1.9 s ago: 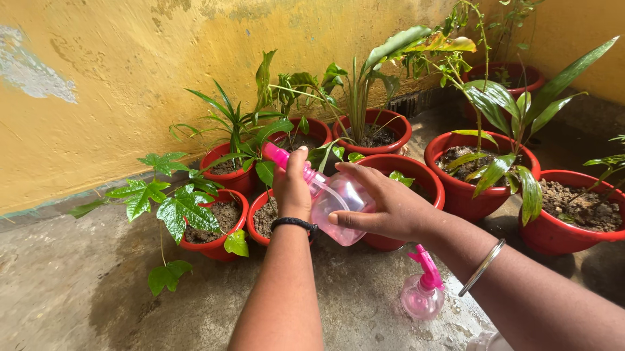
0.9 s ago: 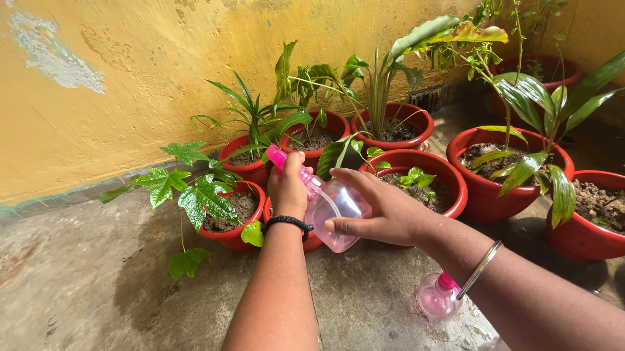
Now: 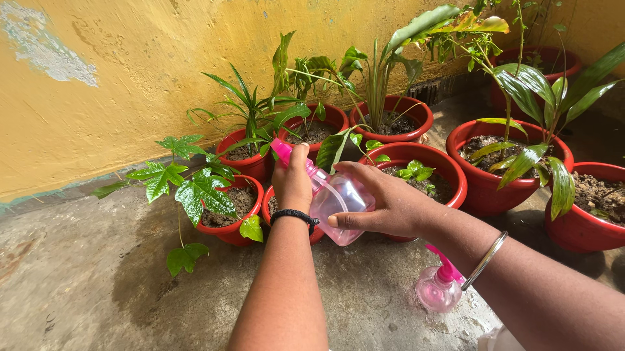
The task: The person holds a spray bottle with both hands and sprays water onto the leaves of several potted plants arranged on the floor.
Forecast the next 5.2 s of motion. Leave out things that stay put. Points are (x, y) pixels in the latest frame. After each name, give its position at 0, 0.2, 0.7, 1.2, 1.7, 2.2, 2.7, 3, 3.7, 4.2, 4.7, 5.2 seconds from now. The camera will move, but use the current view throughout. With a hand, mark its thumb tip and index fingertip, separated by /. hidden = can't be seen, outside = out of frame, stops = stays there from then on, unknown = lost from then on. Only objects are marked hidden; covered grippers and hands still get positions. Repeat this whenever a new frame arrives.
pink translucent spray bottle: (332, 198) (331, 198) (328, 198) (326, 198) (322, 197) (323, 199) (315, 196) (296, 202) (249, 204) (248, 198) (253, 195) (248, 204)
left hand: (302, 143)/(306, 150) (301, 143)/(305, 151) (299, 143)/(301, 149) (297, 142)/(299, 152) (293, 141)/(292, 148) (295, 142)/(296, 150) (284, 142)/(287, 148) (265, 151)/(269, 155) (213, 152)/(222, 158) (216, 136)/(225, 137) (223, 134)/(228, 142) (212, 149)/(221, 158)
right hand: (337, 225)/(340, 166) (336, 227)/(338, 167) (333, 229)/(338, 166) (330, 229)/(333, 167) (329, 228)/(332, 167) (327, 230)/(331, 168) (328, 234)/(329, 162) (301, 241)/(311, 170) (247, 249)/(261, 168) (241, 241)/(261, 165) (245, 239)/(266, 158) (243, 241)/(258, 170)

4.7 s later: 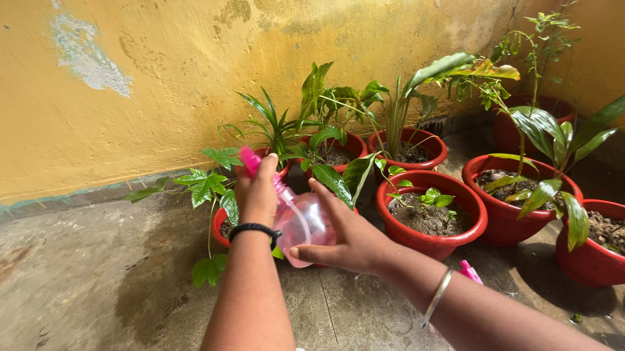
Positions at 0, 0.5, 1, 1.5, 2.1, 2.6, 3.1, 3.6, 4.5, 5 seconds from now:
pink translucent spray bottle: (296, 215) (290, 224) (269, 230) (275, 231) (277, 228) (311, 218) (359, 215) (363, 216) (386, 218) (387, 188)
left hand: (270, 156)/(269, 164) (257, 169)/(260, 179) (232, 178)/(237, 185) (237, 177)/(240, 189) (236, 172)/(239, 184) (270, 164)/(274, 173) (325, 159)/(324, 167) (326, 163)/(328, 168) (355, 163)/(356, 175) (362, 140)/(355, 147)
right hand: (298, 257)/(314, 181) (296, 259)/(304, 191) (276, 269)/(282, 197) (281, 267)/(288, 199) (287, 266)/(291, 197) (325, 256)/(323, 184) (374, 251)/(373, 183) (381, 250)/(376, 186) (404, 248)/(396, 185) (405, 215)/(410, 147)

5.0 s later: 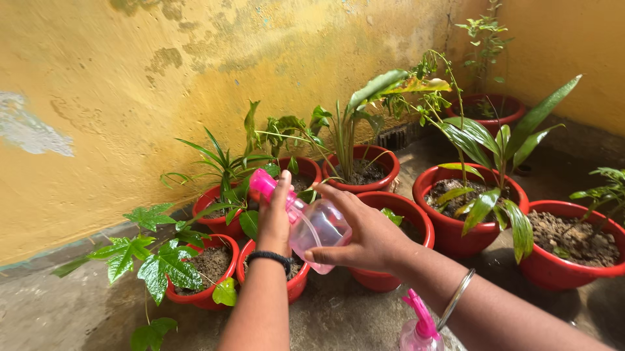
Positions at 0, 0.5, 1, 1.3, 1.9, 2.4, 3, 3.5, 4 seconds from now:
pink translucent spray bottle: (309, 225) (278, 186) (250, 167) (246, 175) (242, 181) (234, 169) (287, 171) (310, 175) (308, 181)
left hand: (281, 177)/(285, 179) (262, 137)/(264, 155) (235, 120)/(237, 137) (232, 138)/(236, 159) (226, 146)/(229, 166) (216, 130)/(217, 141) (271, 132)/(272, 147) (297, 134)/(298, 147) (293, 143)/(290, 159)
right hand: (313, 261)/(319, 183) (291, 221)/(303, 163) (258, 197)/(268, 144) (250, 196)/(260, 151) (242, 198)/(254, 154) (233, 203)/(252, 143) (285, 202)/(301, 147) (309, 205)/(326, 150) (309, 210)/(326, 160)

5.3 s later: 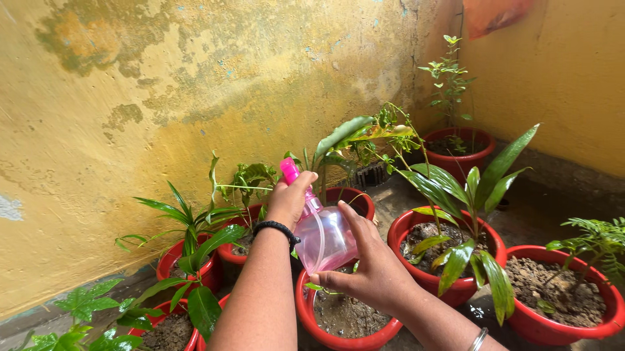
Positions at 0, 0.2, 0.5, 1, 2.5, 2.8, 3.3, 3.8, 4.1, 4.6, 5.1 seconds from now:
pink translucent spray bottle: (320, 227) (323, 230) (332, 233) (345, 246) (263, 263) (266, 258) (299, 248) (336, 242) (361, 233) (375, 226) (331, 235)
left hand: (312, 174)/(310, 180) (314, 176)/(314, 186) (328, 178)/(327, 189) (340, 187)/(338, 198) (252, 202)/(254, 212) (257, 198)/(258, 199) (295, 187)/(295, 194) (335, 177)/(330, 179) (365, 171)/(357, 176) (377, 169)/(367, 175) (329, 180)/(323, 186)
right hand: (314, 282)/(343, 202) (318, 285)/(347, 203) (323, 291)/(353, 204) (342, 308)/(362, 213) (257, 327)/(276, 231) (259, 319)/(280, 227) (296, 316)/(312, 218) (333, 309)/(350, 211) (361, 297)/(377, 204) (372, 286)/(389, 198) (326, 297)/(338, 209)

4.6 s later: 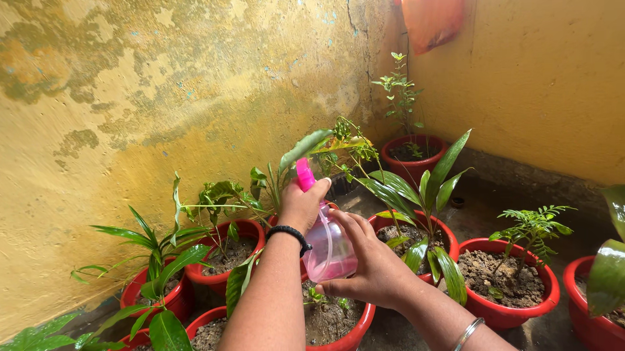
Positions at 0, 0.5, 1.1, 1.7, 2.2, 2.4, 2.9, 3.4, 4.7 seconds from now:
pink translucent spray bottle: (324, 235) (284, 249) (237, 273) (227, 276) (230, 269) (232, 269) (267, 242) (303, 237) (376, 262)
left hand: (325, 181)/(318, 188) (281, 195)/(277, 201) (229, 223)/(228, 234) (213, 226)/(209, 238) (217, 216)/(212, 228) (218, 215)/(215, 226) (256, 195)/(257, 203) (305, 230)/(305, 218) (392, 267)/(370, 238)
right hand: (321, 293)/(333, 208) (279, 309)/(287, 222) (232, 328)/(240, 244) (223, 330)/(230, 245) (226, 326)/(236, 241) (229, 327)/(239, 238) (261, 301)/(278, 220) (308, 284)/(315, 211) (377, 196)/(377, 208)

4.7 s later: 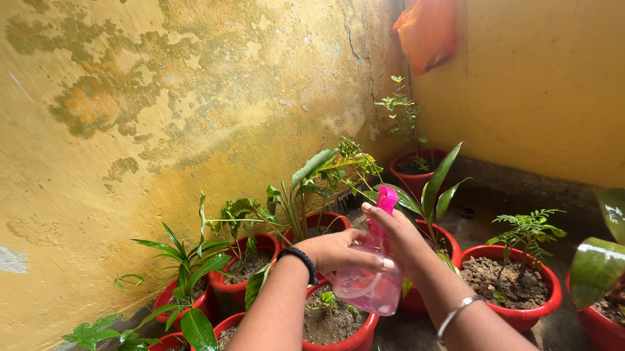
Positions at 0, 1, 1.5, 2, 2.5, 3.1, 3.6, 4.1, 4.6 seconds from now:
pink translucent spray bottle: (372, 263) (345, 256) (377, 264) (421, 264) (438, 263) (437, 267) (409, 263) (413, 262) (539, 247)
left hand: (382, 265)/(368, 244) (360, 264)/(339, 236) (395, 273)/(388, 249) (443, 273)/(424, 250) (458, 274)/(413, 240) (455, 281)/(416, 250) (421, 279)/(396, 246) (423, 279)/(398, 243) (564, 283)/(500, 222)
right hand: (370, 205)/(372, 216) (351, 195)/(347, 207) (380, 196)/(378, 211) (431, 194)/(426, 210) (453, 194)/(446, 209) (453, 197)/(447, 213) (424, 192)/(421, 203) (429, 188)/(426, 204) (579, 160)/(564, 177)

